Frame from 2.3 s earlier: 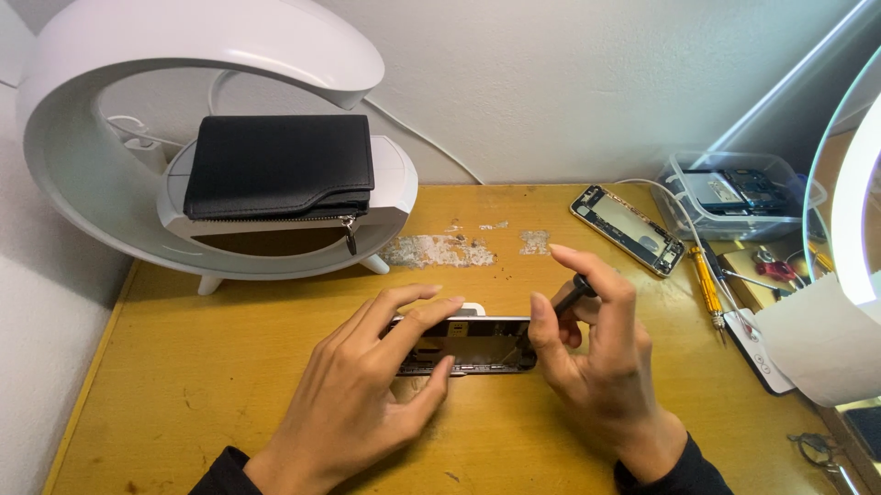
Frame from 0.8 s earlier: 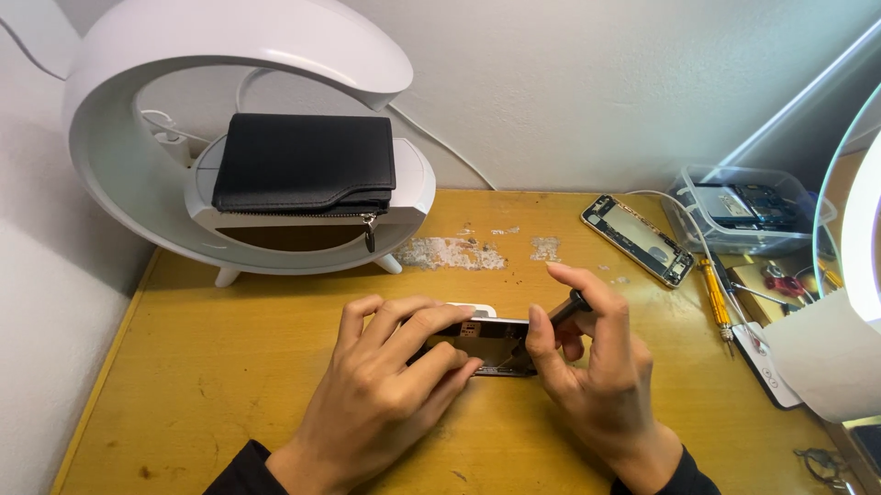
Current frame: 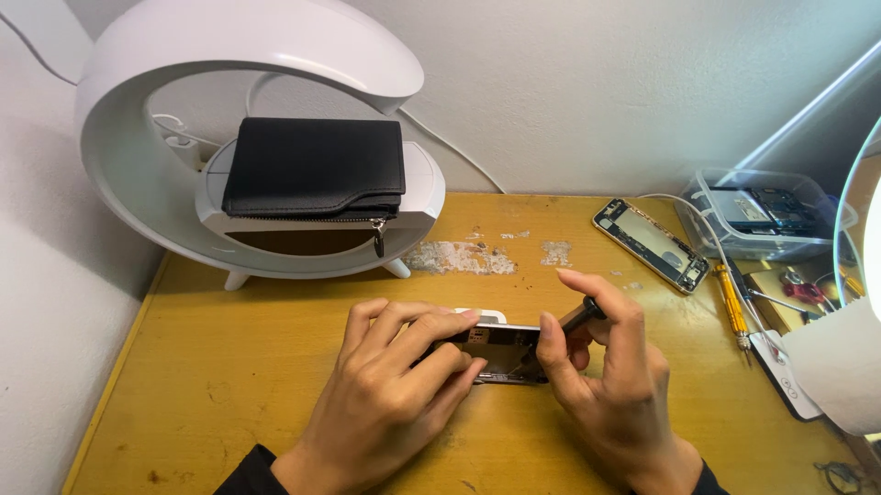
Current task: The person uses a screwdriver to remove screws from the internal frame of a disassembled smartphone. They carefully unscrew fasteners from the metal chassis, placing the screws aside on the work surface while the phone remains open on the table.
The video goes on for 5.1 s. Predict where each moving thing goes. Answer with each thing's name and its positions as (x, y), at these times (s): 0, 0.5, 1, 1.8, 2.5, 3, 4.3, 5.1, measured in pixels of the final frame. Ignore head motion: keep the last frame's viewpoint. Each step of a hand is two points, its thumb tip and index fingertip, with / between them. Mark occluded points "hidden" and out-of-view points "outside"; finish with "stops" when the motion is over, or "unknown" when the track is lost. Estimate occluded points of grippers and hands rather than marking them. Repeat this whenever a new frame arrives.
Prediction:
black precision screwdriver: (560, 330) (550, 338) (545, 338) (541, 338) (544, 338) (543, 340) (548, 340) (555, 344)
right hand: (548, 323)/(572, 279) (518, 328)/(560, 286) (515, 330)/(544, 291) (512, 332)/(540, 285) (511, 332)/(541, 289) (520, 338)/(536, 294) (522, 336)/(546, 294) (530, 335)/(558, 306)

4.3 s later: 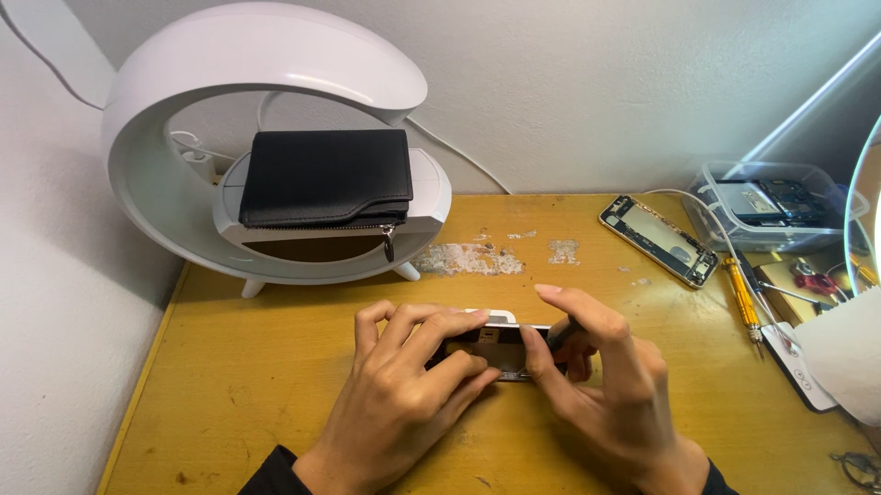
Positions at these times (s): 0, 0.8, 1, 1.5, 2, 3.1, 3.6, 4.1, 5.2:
black precision screwdriver: (556, 337) (563, 341) (563, 340) (562, 341) (566, 351) (559, 345) (557, 344) (541, 326) (545, 275)
left hand: (495, 368)/(469, 374) (497, 367)/(463, 379) (497, 370)/(465, 379) (498, 368)/(464, 378) (509, 388)/(466, 382) (499, 377)/(473, 384) (496, 375)/(470, 381) (494, 373)/(466, 379) (493, 342)/(473, 344)
right hand: (531, 334)/(552, 292) (538, 333)/(565, 303) (538, 333)/(561, 303) (536, 335)/(563, 305) (535, 347)/(587, 304) (530, 342)/(561, 309) (530, 340)/(559, 311) (519, 316)/(525, 276) (528, 268)/(538, 240)

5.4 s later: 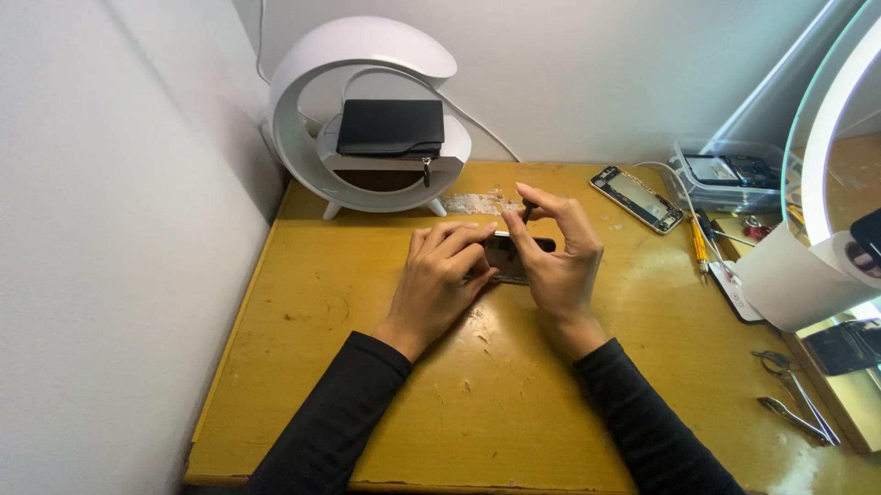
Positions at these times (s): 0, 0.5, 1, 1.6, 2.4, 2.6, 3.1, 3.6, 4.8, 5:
black precision screwdriver: (526, 216) (525, 228) (518, 244) (525, 239) (513, 239) (514, 232) (520, 236) (526, 252) (515, 260) (515, 260)
left hand: (492, 272)/(479, 270) (495, 282)/(478, 280) (493, 288)/(481, 290) (487, 291)/(478, 291) (479, 294)/(470, 295) (480, 294)/(468, 296) (479, 293)/(465, 294) (487, 304)/(477, 300) (480, 297)/(464, 298) (478, 292)/(464, 296)
right hand: (508, 211)/(521, 185) (507, 225)/(522, 197) (497, 243)/(518, 210) (510, 240)/(522, 212) (495, 236)/(502, 208) (507, 232)/(506, 207) (505, 236)/(510, 207) (528, 229)/(541, 199) (516, 235)/(530, 210) (516, 235)/(529, 210)

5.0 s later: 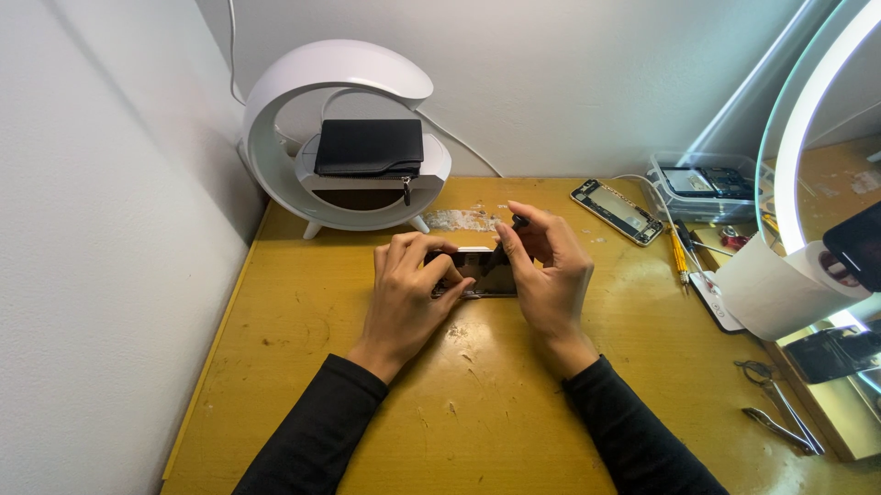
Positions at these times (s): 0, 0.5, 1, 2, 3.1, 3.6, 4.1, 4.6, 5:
black precision screwdriver: (500, 250) (499, 252) (474, 237) (473, 255) (481, 252) (486, 250) (480, 252) (494, 247) (508, 240)
right hand: (501, 227)/(513, 203) (500, 226)/(511, 204) (465, 233)/(464, 205) (470, 235)/(471, 211) (475, 225)/(479, 198) (480, 225)/(483, 200) (474, 226)/(474, 199) (492, 223)/(505, 196) (515, 212)/(533, 189)

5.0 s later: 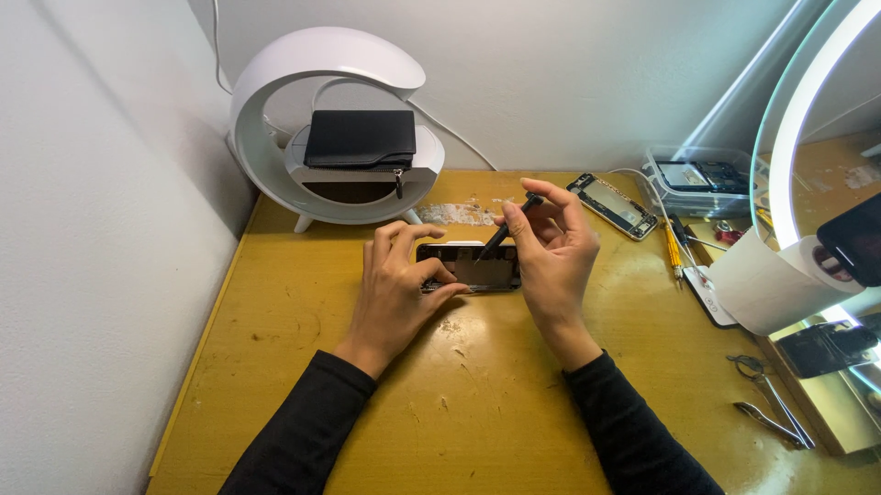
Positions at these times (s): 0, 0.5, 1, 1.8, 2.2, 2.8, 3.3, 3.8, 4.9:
black precision screwdriver: (501, 234) (494, 237) (563, 218) (559, 222) (557, 223) (556, 224) (550, 225) stops
left hand: (463, 290)/(446, 283) (465, 283)/(450, 280) (544, 317)/(529, 325) (540, 311)/(539, 311) (520, 298)/(510, 286) (497, 296)/(491, 290) (474, 291)/(470, 286) stops
right hand: (508, 205)/(527, 181) (495, 211)/(514, 186) (582, 187)/(604, 171) (575, 192)/(591, 182) (572, 186)/(589, 173) (570, 187)/(585, 175) (565, 190)/(579, 176) (562, 190)/(577, 177) (559, 193)/(571, 178)

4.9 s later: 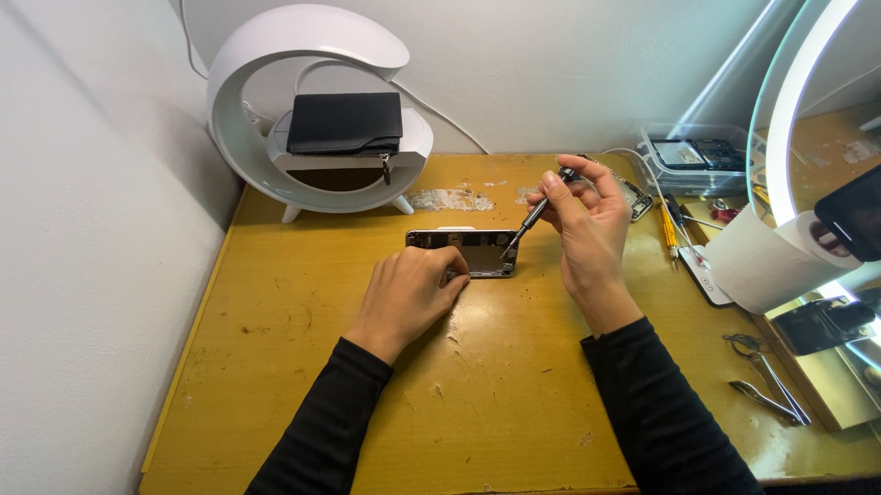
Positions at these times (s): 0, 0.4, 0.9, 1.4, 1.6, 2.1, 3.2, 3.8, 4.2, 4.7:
black precision screwdriver: (537, 212) (536, 211) (538, 212) (534, 215) (534, 216) (534, 215) (465, 222) (467, 223) (458, 226) (451, 223)
small thin metal bracket: hidden hidden (415, 285) (392, 311) (397, 315) hidden hidden (334, 286) (334, 286) hidden
left hand: (461, 282)/(459, 275) (459, 285)/(453, 278) (403, 293)/(400, 285) (376, 318)/(384, 305) (390, 323)/(400, 301) (382, 308)/(376, 304) (422, 245)/(415, 236) (429, 260)/(419, 232) stops
right hand: (549, 174)/(561, 158) (547, 175)/(561, 157) (548, 175)/(562, 158) (545, 175)/(559, 159) (545, 175)/(559, 158) (545, 176)/(559, 158) (455, 205)/(463, 177) (456, 206)/(466, 178) (448, 203)/(453, 174) (448, 198)/(440, 174)

